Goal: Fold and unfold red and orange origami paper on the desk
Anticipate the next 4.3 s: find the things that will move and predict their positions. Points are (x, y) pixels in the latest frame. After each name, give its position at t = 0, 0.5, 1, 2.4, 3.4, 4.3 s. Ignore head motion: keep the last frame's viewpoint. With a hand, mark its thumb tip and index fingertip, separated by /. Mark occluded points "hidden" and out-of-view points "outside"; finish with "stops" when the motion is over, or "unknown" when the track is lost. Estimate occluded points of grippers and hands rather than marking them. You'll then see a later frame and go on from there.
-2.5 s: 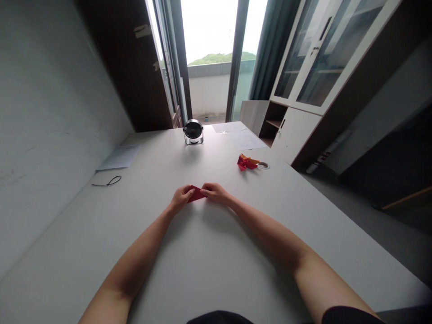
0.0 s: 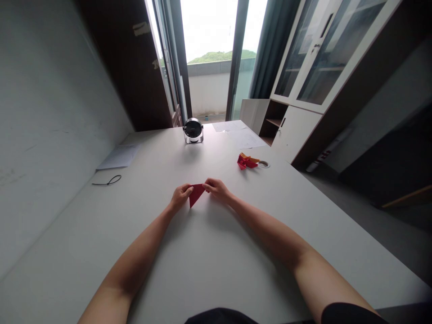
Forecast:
red origami paper: (196, 193) (196, 185) (201, 188) (199, 194) (197, 192) (198, 189)

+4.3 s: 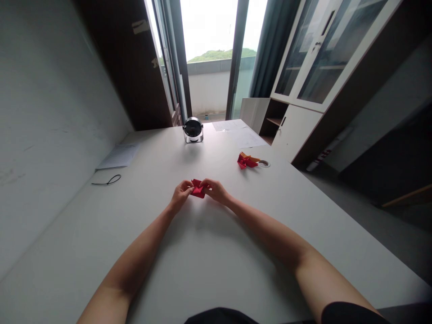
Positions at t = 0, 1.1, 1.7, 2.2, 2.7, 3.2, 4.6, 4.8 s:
red origami paper: (198, 189) (199, 198) (200, 197) (204, 194) (201, 182) (201, 181) (199, 184) (199, 184)

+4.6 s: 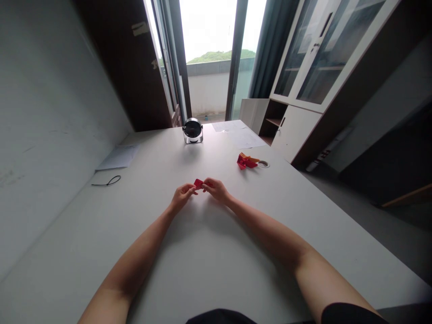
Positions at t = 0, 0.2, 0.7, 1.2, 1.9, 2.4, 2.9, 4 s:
red origami paper: (198, 184) (198, 185) (198, 187) (196, 194) (196, 195) (198, 192) (199, 188) (199, 188)

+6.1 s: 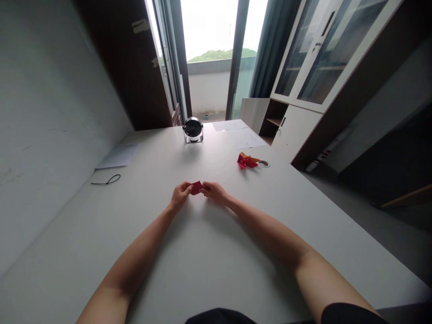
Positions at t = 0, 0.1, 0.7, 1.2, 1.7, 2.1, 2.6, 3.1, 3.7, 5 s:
right hand: (201, 191)/(206, 193) (201, 192)/(205, 193) (202, 189)/(201, 191) (201, 189)/(201, 190) (201, 189)/(202, 191) (203, 186)/(203, 188) (207, 189)/(204, 189) (205, 191)/(198, 185) (204, 192)/(199, 188) (201, 191)/(201, 192)

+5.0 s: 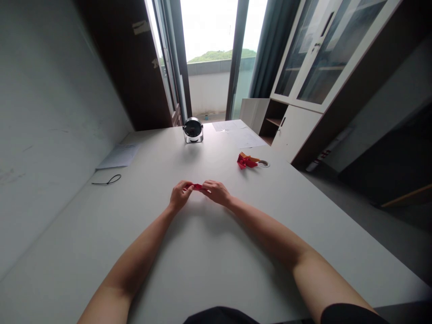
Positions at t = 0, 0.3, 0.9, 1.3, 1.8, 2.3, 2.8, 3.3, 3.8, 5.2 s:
left hand: (194, 187)/(194, 186) (190, 185)/(193, 188) (190, 183)/(192, 186) (195, 188)/(199, 187) (193, 190)/(198, 185) (196, 192)/(199, 185) (195, 190)/(195, 192) stops

